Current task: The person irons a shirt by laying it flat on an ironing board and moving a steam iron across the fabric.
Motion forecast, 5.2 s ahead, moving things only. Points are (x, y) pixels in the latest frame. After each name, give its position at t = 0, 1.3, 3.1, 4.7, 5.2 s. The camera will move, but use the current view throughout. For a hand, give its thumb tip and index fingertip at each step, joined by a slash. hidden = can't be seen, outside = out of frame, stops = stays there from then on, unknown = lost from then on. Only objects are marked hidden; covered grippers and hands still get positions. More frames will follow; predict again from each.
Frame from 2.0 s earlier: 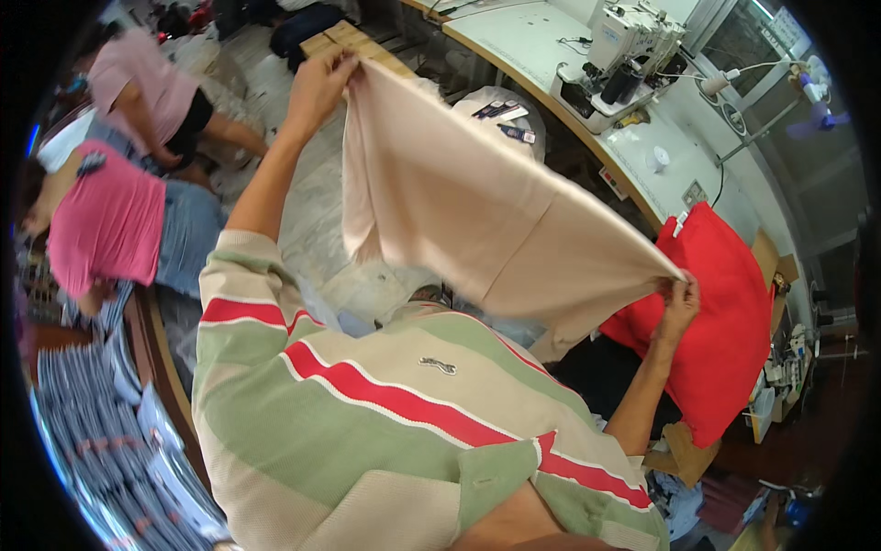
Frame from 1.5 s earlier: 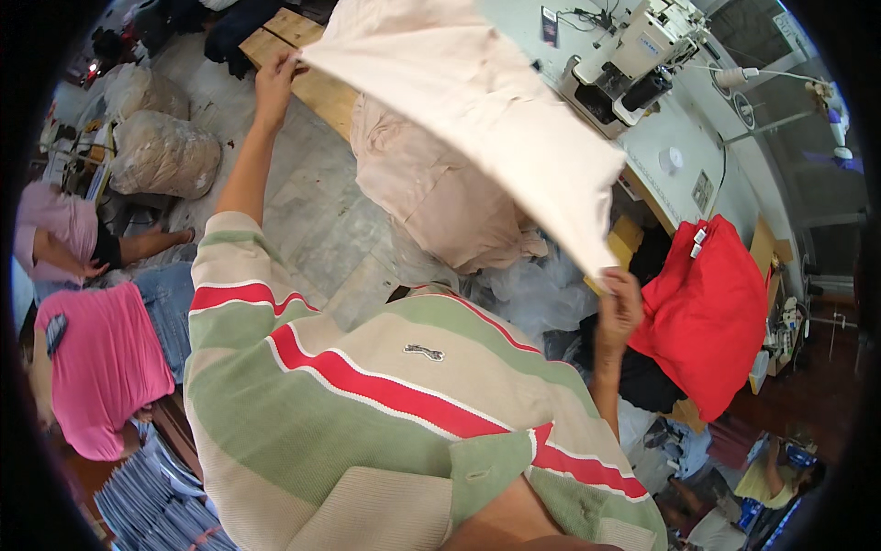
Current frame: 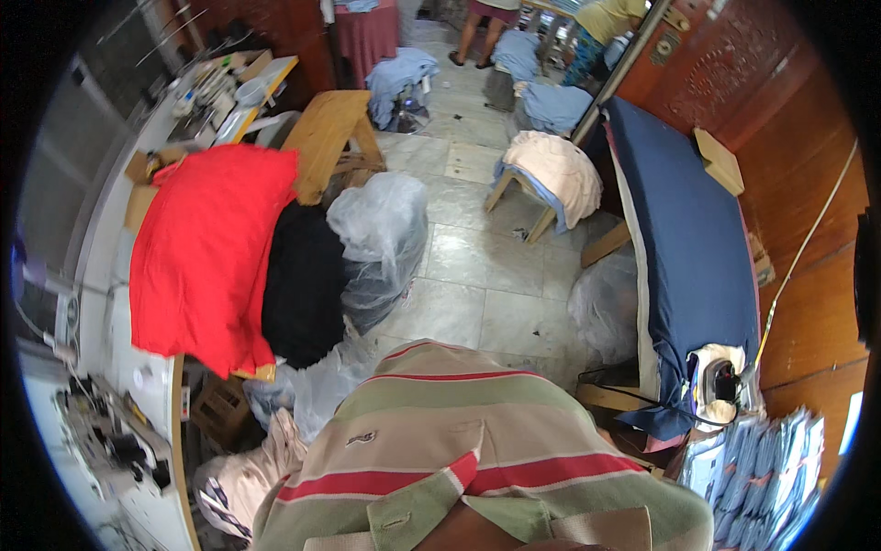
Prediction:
cream buttoned shirt: (555, 172) (555, 172) (752, 254) (703, 236) (756, 181)
left hand: (338, 409)/(339, 409) (504, 145)/(499, 149) (744, 104)/(751, 96) (707, 170)/(711, 181) unknown
right hand: (575, 423)/(574, 424) (658, 240)/(671, 245) unknown

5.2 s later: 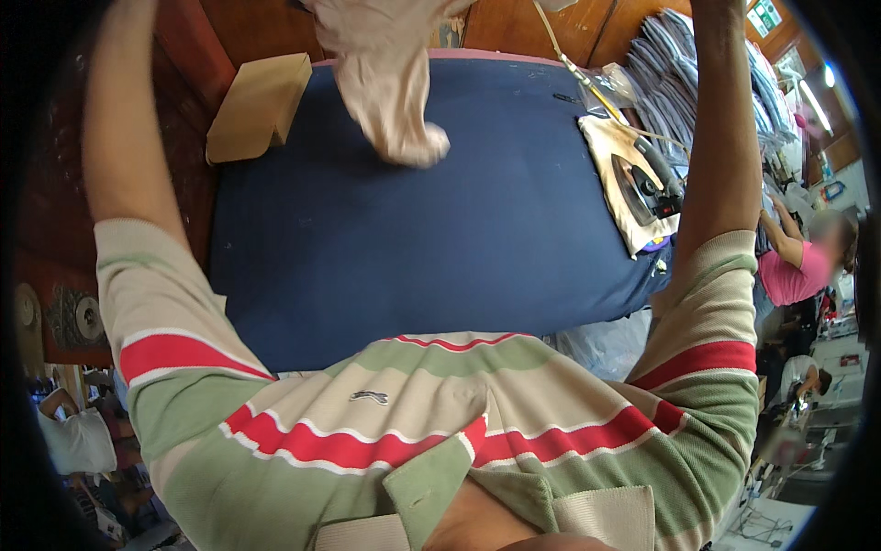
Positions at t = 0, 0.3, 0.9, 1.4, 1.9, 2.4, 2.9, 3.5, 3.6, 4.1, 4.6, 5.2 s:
cream buttoned shirt: (385, 62) (397, 89) (420, 188) (430, 268) (423, 257) (428, 257) (428, 255) (453, 263) (451, 259) (446, 266) (435, 236) (417, 252)
white card tag: (248, 187) (248, 187) (248, 187) (248, 187) (248, 187) (224, 248) (228, 282) stops

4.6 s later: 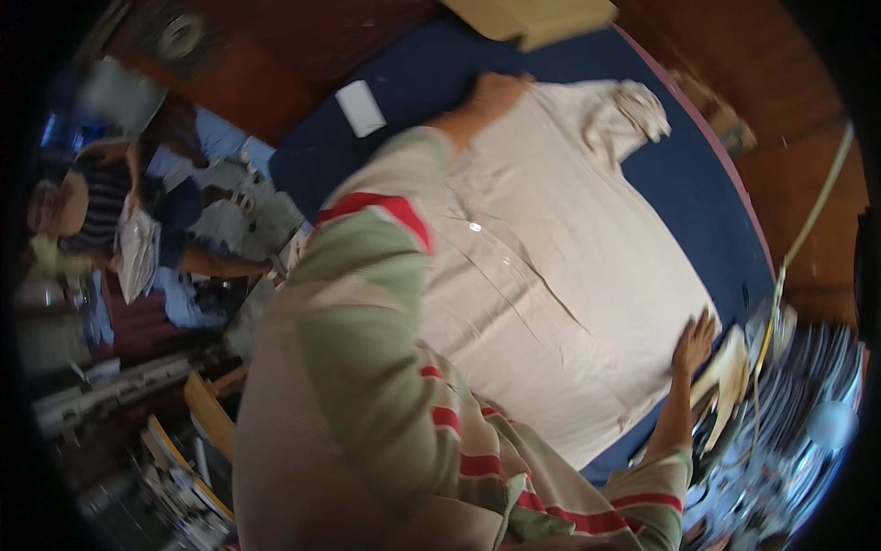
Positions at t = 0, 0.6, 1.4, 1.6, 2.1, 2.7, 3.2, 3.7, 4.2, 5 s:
cream buttoned shirt: (551, 262) (525, 266) (525, 266) (525, 266) (525, 266) (525, 266) (525, 266) (525, 266) (543, 273) (543, 282)
left hand: (527, 87)/(524, 83) (325, 403)/(303, 393) (392, 514)/(374, 519) (304, 472)/(283, 475) (320, 424)/(310, 416) (355, 390)/(351, 374) (390, 251)/(392, 234) (202, 185)/(189, 172) (436, 166)/(425, 155) (495, 114)/(503, 92)
right hand: (692, 321)/(708, 310) (700, 283)/(704, 270) (306, 394)/(293, 382) (184, 435)/(154, 424) (282, 458)/(292, 432) outside (630, 364)/(637, 344) (606, 370)/(625, 353) (613, 372)/(630, 353) (684, 318)/(702, 309)

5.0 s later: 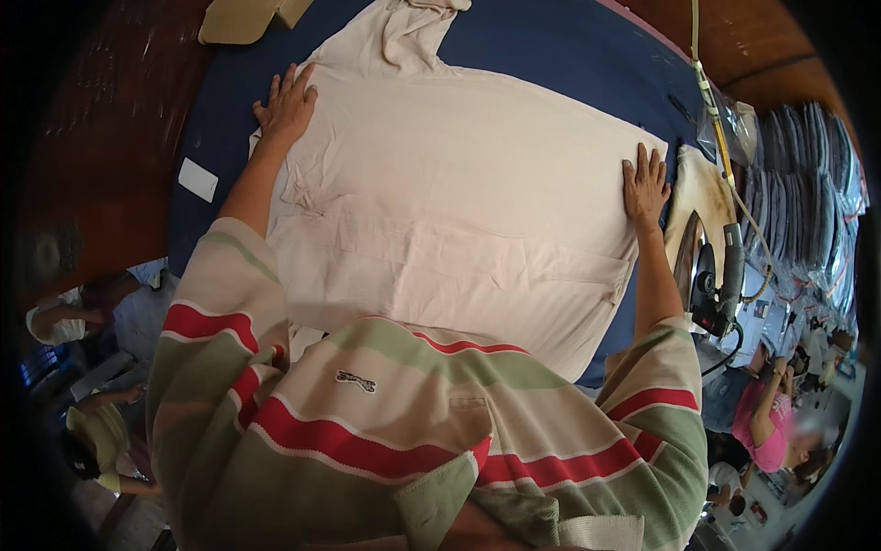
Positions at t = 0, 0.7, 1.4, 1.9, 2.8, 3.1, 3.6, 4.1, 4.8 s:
cream buttoned shirt: (454, 207) (484, 216) (455, 202) (446, 199) (425, 222) (427, 229) (413, 229) (400, 237) (391, 236)
steam iron: (712, 282) (712, 282) (712, 282) (579, 193) (293, 132) (305, 166) (280, 181) (261, 171) (249, 209)
left hand: (310, 93)/(307, 68) (456, 57)/(446, 52) (317, 88)/(297, 74) (317, 68)/(310, 64) (269, 125)/(265, 130) (273, 121)/(266, 125) (265, 128)/(261, 130) (239, 237)/(236, 241) (234, 240)/(236, 243)
right hand: (625, 163)/(641, 145) (651, 133)/(659, 134) (724, 257)/(739, 254) (595, 167)/(603, 126) (277, 97)/(299, 69) (296, 128)/(323, 97) (270, 149)/(299, 113) (239, 145)/(259, 109) (243, 207)/(241, 170)

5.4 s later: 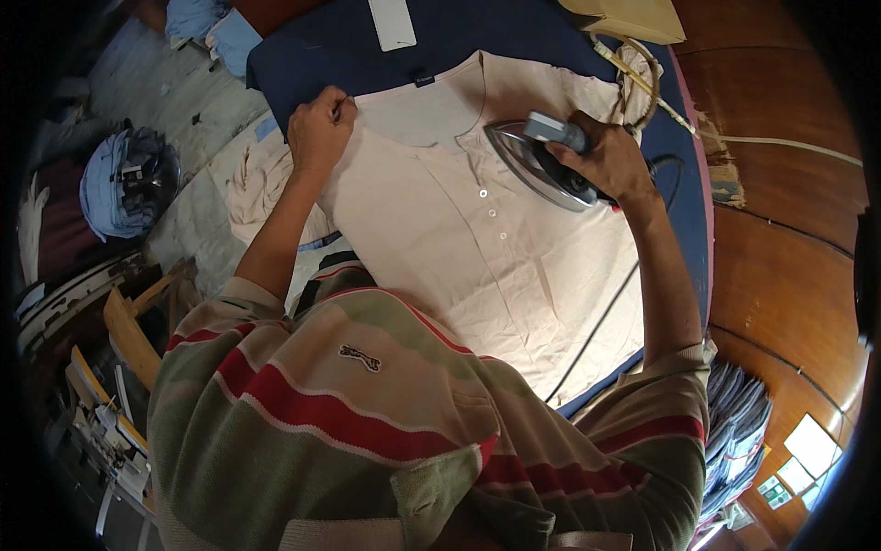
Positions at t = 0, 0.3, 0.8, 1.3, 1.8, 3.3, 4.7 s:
steam iron: (544, 165) (535, 166) (534, 161) (548, 217) (573, 113) (513, 83) (528, 95)
left hand: (349, 102)/(343, 103) (416, 124)/(415, 106) (449, 138)/(445, 131) (449, 135)/(443, 127) (447, 137)/(442, 129) (453, 143)/(449, 135) (454, 141)/(449, 135)
right hand: (548, 148)/(567, 130) (535, 157)/(554, 134) (528, 142)/(556, 129) (552, 232)/(562, 194) (581, 60)/(599, 71) (511, 65)/(515, 36) (524, 67)/(549, 55)

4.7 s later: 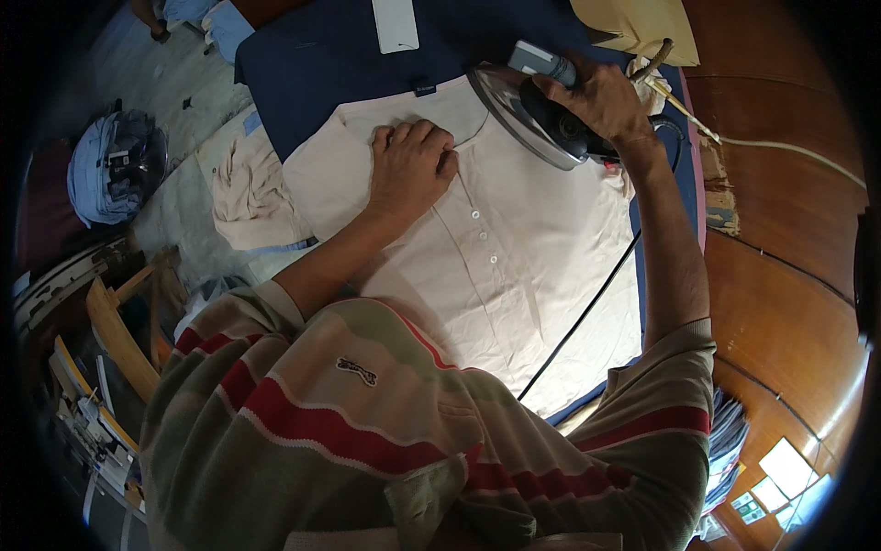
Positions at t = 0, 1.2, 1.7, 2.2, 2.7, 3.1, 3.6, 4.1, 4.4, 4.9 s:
cream buttoned shirt: (498, 269) (498, 269) (498, 269) (498, 269) (498, 269) (513, 274) (482, 259) stops
steam iron: (534, 113) (542, 187) (556, 298) (629, 266) (584, 334) (625, 354) (617, 276) (548, 175) (539, 220) (554, 279)
left hand: (450, 155)/(445, 148) (446, 156)/(442, 148) (437, 145)/(436, 131) (499, 151)/(515, 114) (606, 196)/(625, 189) (619, 195)/(615, 187) (616, 166)/(632, 154) (499, 58)/(492, 46) stops
right hand: (534, 85)/(560, 71) (557, 194)/(571, 161) (560, 302)/(580, 287) (658, 239)/(661, 244) (586, 333)/(600, 324) (652, 341)/(653, 343) (634, 258)/(646, 248) (553, 131)/(572, 127) (546, 187)/(565, 178) (561, 271)/(580, 259)

